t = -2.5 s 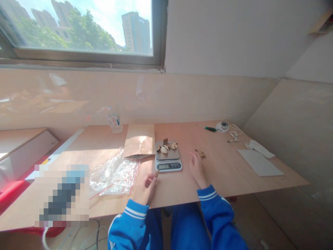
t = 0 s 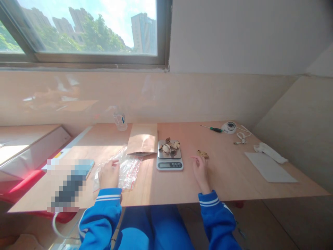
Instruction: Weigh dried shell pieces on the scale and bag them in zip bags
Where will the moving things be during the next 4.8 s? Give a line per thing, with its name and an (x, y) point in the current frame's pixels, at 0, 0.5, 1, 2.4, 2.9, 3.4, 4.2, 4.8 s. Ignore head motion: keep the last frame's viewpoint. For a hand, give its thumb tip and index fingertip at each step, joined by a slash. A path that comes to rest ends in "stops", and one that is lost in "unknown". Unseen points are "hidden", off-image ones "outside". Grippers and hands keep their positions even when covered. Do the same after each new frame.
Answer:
dark shell piece: (173, 153) (173, 153) (173, 153) (174, 155) (177, 155) (188, 152) (191, 152) (192, 153)
dark-edged shell piece: hidden hidden hidden hidden (153, 154) (162, 153) (175, 153) (175, 153)
left hand: (118, 164)/(118, 161) (107, 159)/(108, 156) (124, 164)/(128, 160) (143, 155)/(142, 157) (148, 156)/(148, 159) unknown
right hand: (196, 160)/(191, 158) (196, 160)/(191, 159) (196, 160)/(192, 159) (177, 160)/(173, 153) (178, 158)/(180, 151) (187, 154)/(188, 154) (191, 155)/(189, 152) (192, 155)/(190, 154)

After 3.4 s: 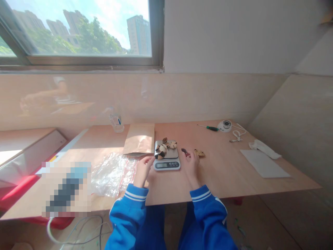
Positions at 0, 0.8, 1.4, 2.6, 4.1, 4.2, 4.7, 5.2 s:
clear zip bag: hidden hidden hidden hidden hidden (115, 172) (123, 169) (147, 158)
dark shell piece: (184, 151) (187, 151) (188, 152) (190, 152) hidden hidden (205, 163) (205, 163)
tan shell piece: hidden hidden (157, 149) (149, 148) hidden hidden (193, 170) (193, 170)
dark-edged shell piece: (158, 153) (172, 152) stops
right hand: (184, 153)/(184, 154) (188, 154)/(186, 151) (188, 154)/(187, 153) (189, 154)/(190, 152) (204, 156)/(203, 151) (201, 156)/(198, 151) (140, 170)/(135, 170) (152, 164)/(150, 166)

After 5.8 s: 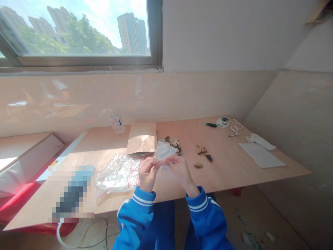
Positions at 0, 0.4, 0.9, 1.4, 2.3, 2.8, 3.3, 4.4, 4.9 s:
clear zip bag: (163, 156) (159, 157) (156, 164) (153, 167) (151, 162) (150, 161) (150, 161) (151, 161) (147, 159)
pile of dried shell pieces: (173, 144) (173, 144) (173, 144) (173, 144) (173, 144) (167, 145) (167, 146) (150, 164) (150, 162)
left hand: (160, 163)/(162, 164) (153, 167)/(154, 161) (153, 170)/(154, 167) (136, 166)/(136, 168) (141, 163)/(143, 164) (141, 163)/(143, 164) (141, 164)/(143, 165) (140, 162)/(142, 163) (140, 161)/(141, 163)
right hand: (163, 161)/(163, 162) (156, 163)/(155, 162) (155, 166)/(155, 166) (167, 156)/(167, 162) (176, 145)/(173, 143) (165, 146)/(162, 142) (163, 146)/(162, 141) (168, 141)/(168, 142) (152, 138)/(154, 139)

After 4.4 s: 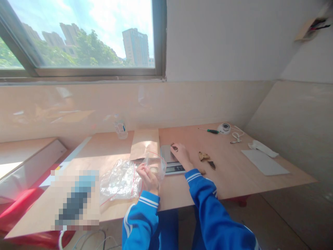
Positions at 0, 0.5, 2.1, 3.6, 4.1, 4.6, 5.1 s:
clear zip bag: (155, 167) (151, 165) (163, 172) (172, 176) (174, 177) stops
pile of dried shell pieces: (154, 170) (153, 168) (163, 174) (170, 180) (172, 179) stops
left hand: (145, 168)/(146, 169) (144, 167)/(145, 169) (149, 171)/(147, 168) (155, 167)/(157, 165) (157, 167)/(158, 167) (160, 167)/(160, 167) (162, 168)/(162, 168)
right hand: (171, 147)/(171, 148) (156, 144)/(158, 145) (173, 167)/(167, 166) (186, 168)/(184, 169) (191, 168)/(187, 168) (194, 168)/(190, 169) (190, 167)/(188, 167)

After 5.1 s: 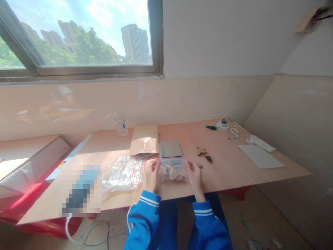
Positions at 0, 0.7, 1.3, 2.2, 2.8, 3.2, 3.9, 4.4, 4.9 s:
left hand: (159, 161)/(160, 162) (163, 163)/(162, 162) (163, 163)/(163, 163) (164, 164)/(163, 163) (165, 165)/(165, 165) (165, 165)/(165, 164) (165, 165)/(165, 166) (165, 165)/(166, 166) (161, 163)/(161, 166)
right hand: (186, 161)/(184, 161) (185, 162)/(183, 162) (184, 162)/(183, 162) (180, 162)/(180, 162) (176, 163)/(175, 163) (176, 163)/(175, 162) (174, 165)/(173, 164) (166, 165)/(166, 167) (167, 162)/(166, 166)

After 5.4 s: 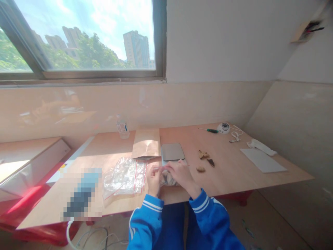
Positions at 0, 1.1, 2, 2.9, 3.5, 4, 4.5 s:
clear zip bag: (168, 175) (173, 171) (199, 144) stops
pile of dried shell pieces: (169, 178) (177, 175) (200, 144) stops
dark shell piece: (211, 162) (211, 162) (211, 162) (211, 162) (209, 163) (180, 150) (180, 150)
tan shell piece: (200, 169) (200, 169) (200, 169) (193, 160) (170, 153) stops
yellowish curled shell piece: (203, 155) (203, 155) (200, 152) (172, 148) stops
left hand: (162, 166)/(162, 169) (153, 163)/(160, 164) (162, 164)/(167, 168) (159, 164)/(164, 168) (159, 165)/(163, 169) (159, 166)/(164, 169) (157, 166)/(160, 167)
right hand: (168, 166)/(167, 170) (187, 158)/(185, 160) (195, 153)/(196, 148) (195, 161)/(191, 158) (209, 165)/(205, 161) (188, 148)/(186, 145) (204, 160)/(201, 161)

